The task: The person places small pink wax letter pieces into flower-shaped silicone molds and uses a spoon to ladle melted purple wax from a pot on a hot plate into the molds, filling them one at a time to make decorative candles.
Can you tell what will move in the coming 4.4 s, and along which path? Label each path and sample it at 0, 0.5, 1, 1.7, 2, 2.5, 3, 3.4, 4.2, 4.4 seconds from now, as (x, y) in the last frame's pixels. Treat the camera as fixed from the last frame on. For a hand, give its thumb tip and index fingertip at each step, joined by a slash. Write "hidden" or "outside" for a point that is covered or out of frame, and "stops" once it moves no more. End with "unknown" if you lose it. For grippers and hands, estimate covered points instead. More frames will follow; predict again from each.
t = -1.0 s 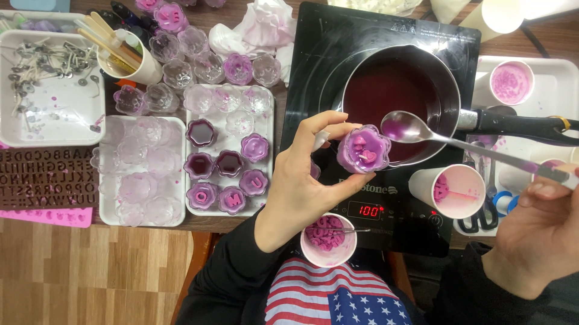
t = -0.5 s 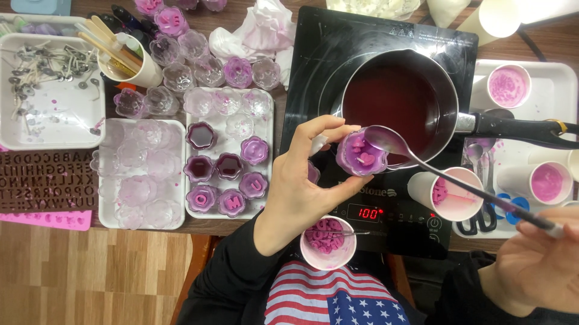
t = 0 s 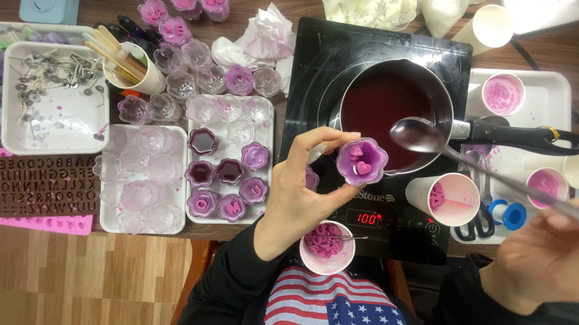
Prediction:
long metal spoon: (484, 170) (487, 142) (486, 137) (483, 135) (484, 135) (486, 133) (483, 132) (481, 130) stops
left hand: (364, 182)/(339, 130) (363, 177)/(336, 129) (364, 178)/(337, 134) (367, 186)/(331, 133) (367, 195)/(331, 130) (368, 195)/(330, 138) (360, 176)/(330, 133) (364, 183)/(329, 137) stops
right hand: outside/(559, 221) (573, 207)/(538, 206) (574, 196)/(542, 201) (570, 187)/(547, 185) (568, 189)/(538, 190) (570, 192)/(542, 196) (566, 189)/(534, 191) (565, 187)/(532, 194) (567, 188)/(535, 193) (565, 184)/(538, 183)

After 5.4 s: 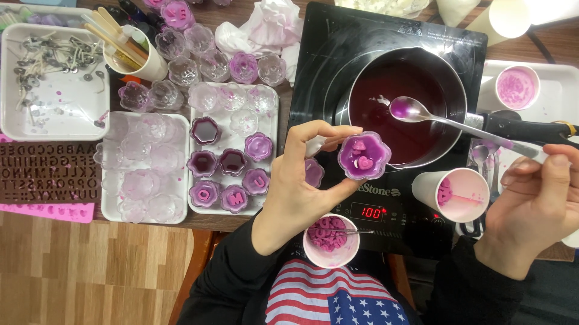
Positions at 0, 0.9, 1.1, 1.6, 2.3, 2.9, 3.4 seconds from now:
purple flower-shaped candle mold with pink hearts: (364, 156) (381, 162) (380, 163) (379, 158) (367, 154) (357, 155) (355, 161)
long metal spoon: (469, 129) hidden hidden (479, 153) (466, 131) (452, 132) (435, 124)
left hand: (366, 177)/(335, 129) (382, 182)/(349, 124) (381, 182)/(349, 123) (379, 178)/(346, 130) (370, 180)/(335, 127) (358, 174)/(325, 130) (353, 178)/(320, 134)

